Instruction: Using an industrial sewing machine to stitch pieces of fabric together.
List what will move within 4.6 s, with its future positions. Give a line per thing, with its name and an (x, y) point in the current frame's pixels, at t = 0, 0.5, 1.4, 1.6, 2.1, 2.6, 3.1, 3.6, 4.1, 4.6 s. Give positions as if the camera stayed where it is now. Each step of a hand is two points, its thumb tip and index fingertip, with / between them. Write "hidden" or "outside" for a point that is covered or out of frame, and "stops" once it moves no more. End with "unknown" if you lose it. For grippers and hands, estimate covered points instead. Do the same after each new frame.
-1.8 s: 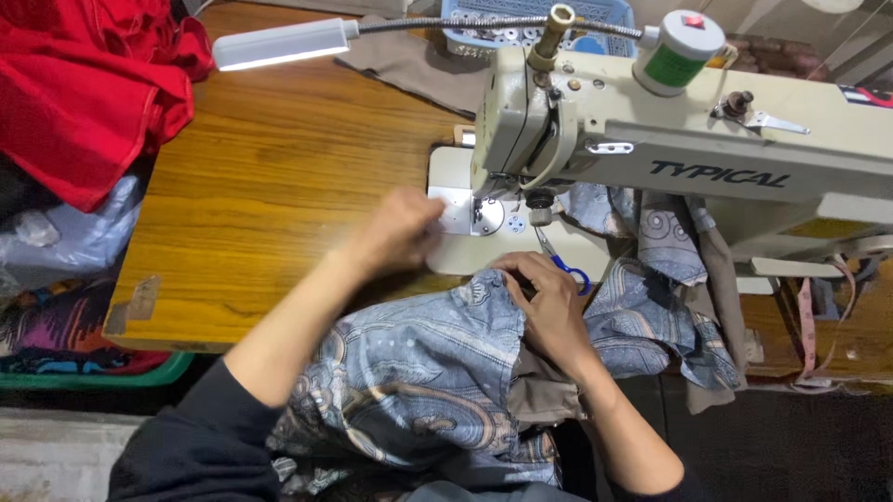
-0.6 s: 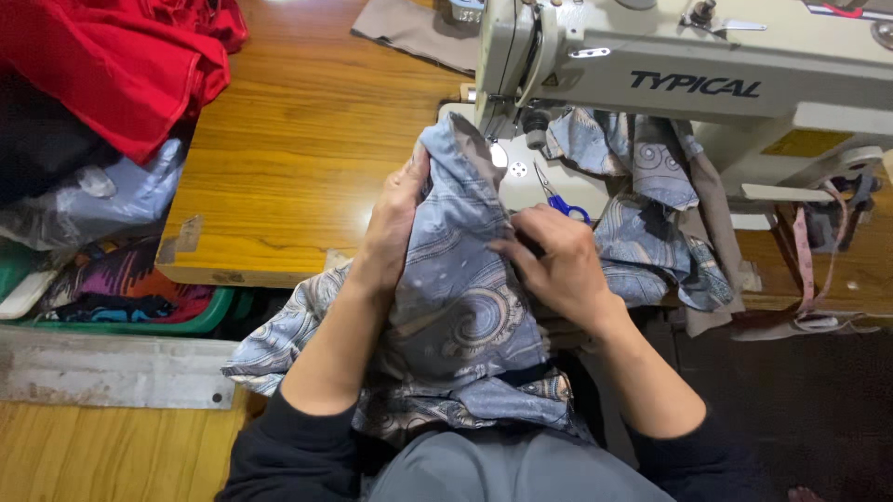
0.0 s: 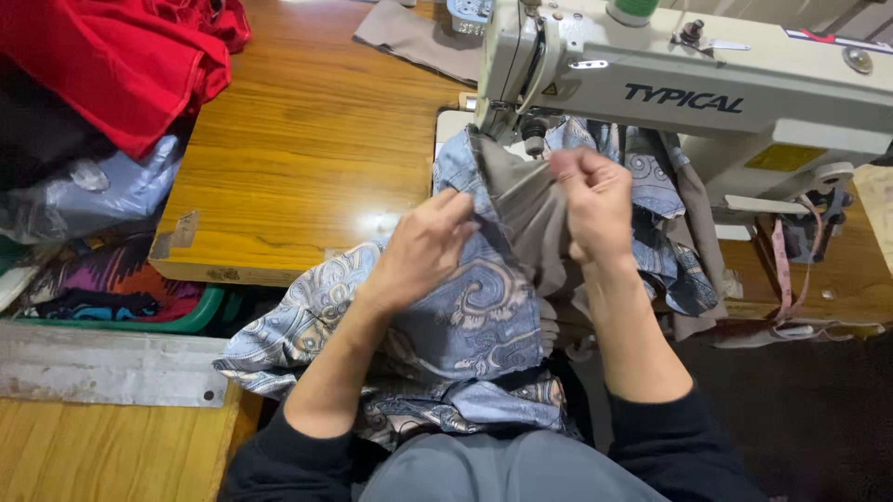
blue paisley and taupe garment: (446, 307) (458, 299) (437, 298) (439, 305) (447, 289) (447, 296) (434, 298) (434, 298) (427, 292) (425, 292)
blue-handled scissors: (551, 194) (551, 194) (551, 194) (551, 194) (551, 194) (551, 194) (551, 194) (551, 194) (559, 202) (528, 256)
left hand: (473, 229)/(467, 226) (488, 273)/(461, 258) (477, 238)/(492, 241) (491, 241)/(490, 235) (468, 251)/(479, 233) (481, 276)/(470, 225) (488, 227)/(474, 219) (456, 176)/(454, 212) (474, 209)/(482, 214) (467, 199)/(472, 201)
right hand: (546, 146)/(537, 172) (585, 126)/(575, 156) (567, 170)/(583, 125) (499, 232)/(499, 202) (601, 158)/(575, 144) (543, 192)/(531, 185) (536, 211)/(548, 158) (556, 202)/(538, 206) (562, 231)/(574, 226) (544, 262)/(524, 293)

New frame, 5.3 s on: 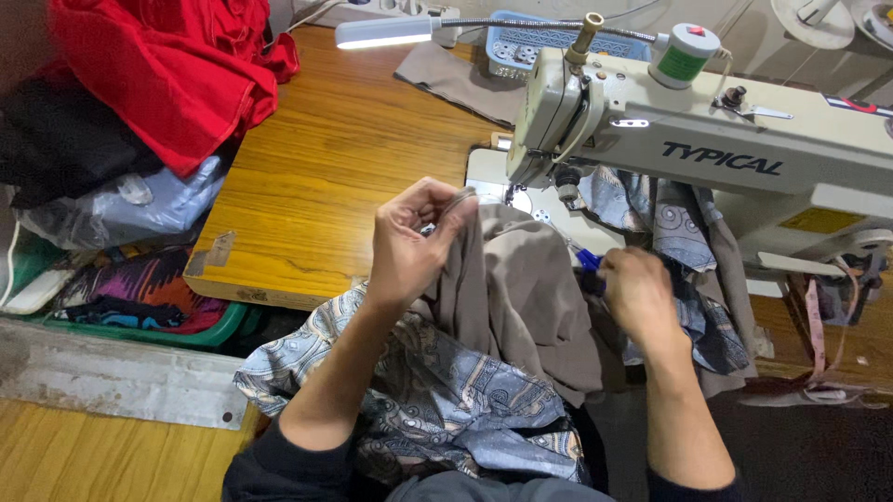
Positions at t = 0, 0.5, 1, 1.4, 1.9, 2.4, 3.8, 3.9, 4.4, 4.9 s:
blue paisley and taupe garment: (453, 349) (461, 342) (464, 339) (460, 323) (464, 343) (474, 332) (469, 334) (471, 333) (470, 329) (461, 333)
left hand: (479, 205)/(472, 206) (475, 187)/(475, 194) (474, 197)/(468, 185) (466, 178)/(460, 142) (477, 295)/(500, 272) (498, 305)/(481, 288) (448, 285)/(433, 279) (473, 281)/(482, 262) (489, 251)/(474, 256) (511, 268)/(510, 238)
right hand: (601, 275)/(604, 279) (555, 265)/(545, 281) (526, 303)/(521, 302) (505, 377)/(506, 370) (544, 312)/(535, 302) (580, 260)/(578, 235) (597, 244)/(585, 256) (605, 242)/(592, 255) (594, 266)/(596, 260) (615, 278)/(618, 267)

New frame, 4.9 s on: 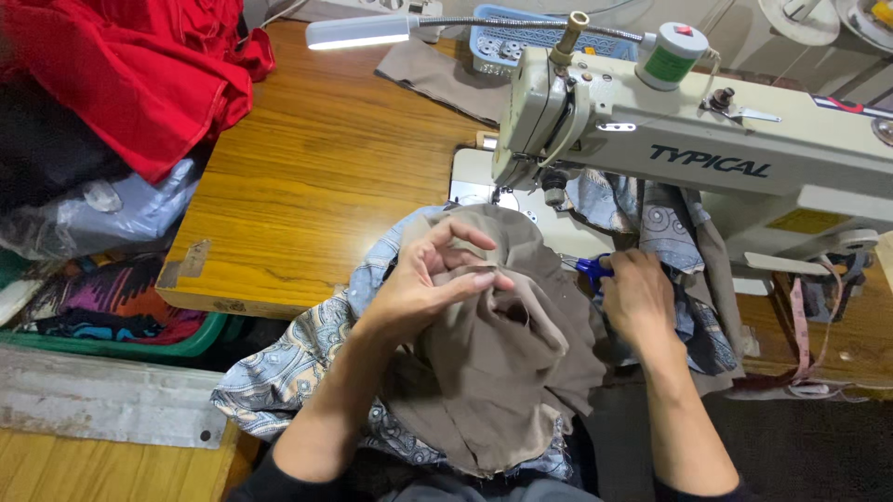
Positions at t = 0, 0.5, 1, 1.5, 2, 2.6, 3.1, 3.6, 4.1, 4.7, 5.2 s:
blue paisley and taupe garment: (446, 349) (437, 349) (435, 355) (441, 355) (452, 365) (481, 352) (505, 358) (505, 359) (487, 355) (471, 366) (473, 368)
blue-handled scissors: (586, 266) (567, 331) (543, 321) (566, 284) (579, 242) stops
left hand: (498, 281)/(496, 248) (488, 275)/(471, 272) (490, 288)/(480, 282) (472, 260)/(465, 254) (534, 290)/(535, 294) (548, 289)/(537, 264) (468, 391)/(482, 354) (502, 274)/(488, 283) (490, 270)/(460, 229) (552, 268)/(535, 251) (482, 251)/(457, 250)
right hand: (604, 280)/(606, 269) (595, 347)/(562, 373) (548, 335)/(549, 352) (567, 298)/(581, 302) (565, 264)/(562, 249) (582, 305)/(585, 293) (682, 243)/(670, 244) (663, 217)/(648, 244) (633, 228)/(624, 247) (540, 271)/(533, 260) (553, 308)/(556, 299)

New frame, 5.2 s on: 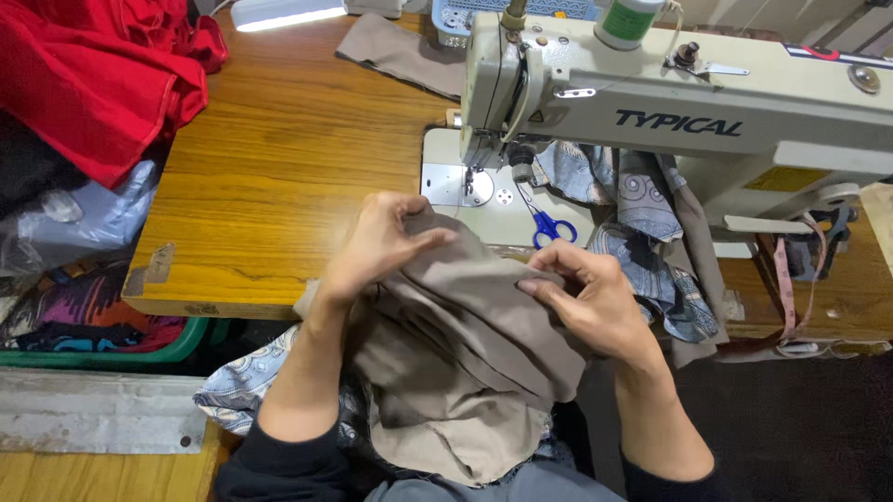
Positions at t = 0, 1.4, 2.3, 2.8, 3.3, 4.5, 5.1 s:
blue paisley and taupe garment: (446, 356) (428, 337) (422, 347) (436, 336) (439, 332) (427, 384) (427, 384)
blue paisley fabric panel with taupe section: (649, 244) (649, 244) (649, 244) (649, 244) (649, 244) (642, 242) (578, 243)
left hand: (449, 235)/(423, 236) (331, 142)/(316, 153) (357, 175)/(347, 159) (329, 157)/(331, 154) (391, 172)/(397, 170) (545, 281)/(546, 257) (497, 229)/(492, 226)
right hand: (524, 289)/(526, 280) (556, 297)/(553, 299) (527, 343)/(540, 338) (493, 280)/(489, 228) (515, 316)/(529, 288) (588, 190)/(584, 190) (667, 216)/(694, 197)

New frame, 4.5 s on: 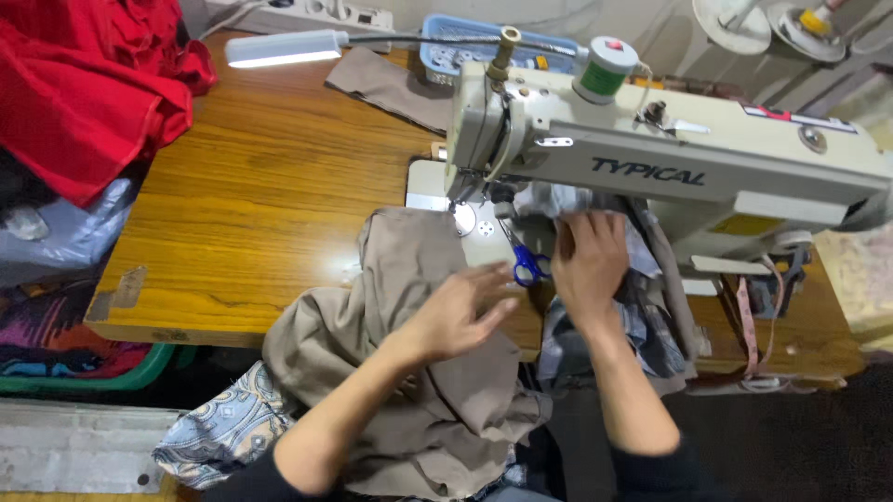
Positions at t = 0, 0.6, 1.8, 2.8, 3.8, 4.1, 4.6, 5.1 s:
blue paisley fabric panel with taupe section: (614, 272) (555, 272) (432, 286) (423, 297) (429, 301) (441, 309) (444, 327) (497, 327)
left hand: (522, 308)/(523, 284) (476, 254)/(472, 251) (312, 212)/(323, 198) (314, 204)/(326, 225) (329, 205)/(334, 207) (384, 239)/(387, 219) (433, 279)/(444, 272) (490, 421)/(509, 365)
right hand: (564, 220)/(560, 219) (637, 248)/(661, 231) (564, 266)/(563, 241) (557, 254)/(561, 236) (518, 328)/(512, 325) (481, 367)/(482, 367) (477, 319)/(474, 326) (545, 282)/(561, 286)

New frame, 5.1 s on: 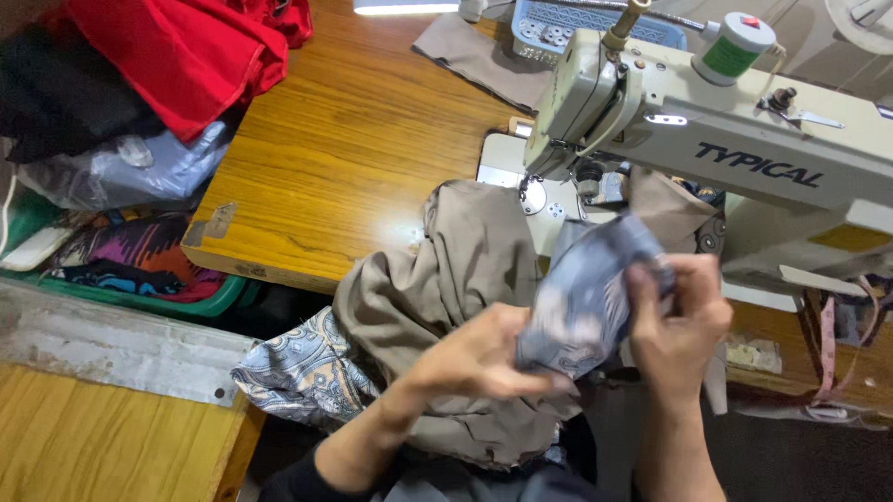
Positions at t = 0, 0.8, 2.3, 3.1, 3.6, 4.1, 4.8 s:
blue paisley fabric panel with taupe section: (600, 296) (600, 271) (584, 267) (525, 292) (514, 301) (469, 349) (479, 350)
left hand: (568, 391)/(591, 342) (567, 338)/(565, 333) (549, 165)/(540, 190) (572, 152)/(569, 145) (565, 167)/(548, 171) (552, 240)/(541, 244) (532, 228)/(531, 230)
right hand: (636, 266)/(653, 273) (610, 314)/(615, 297) (622, 314)/(635, 328) (546, 356)/(549, 344) (502, 375)/(501, 388) (500, 413)/(550, 419) (538, 258)/(537, 259)

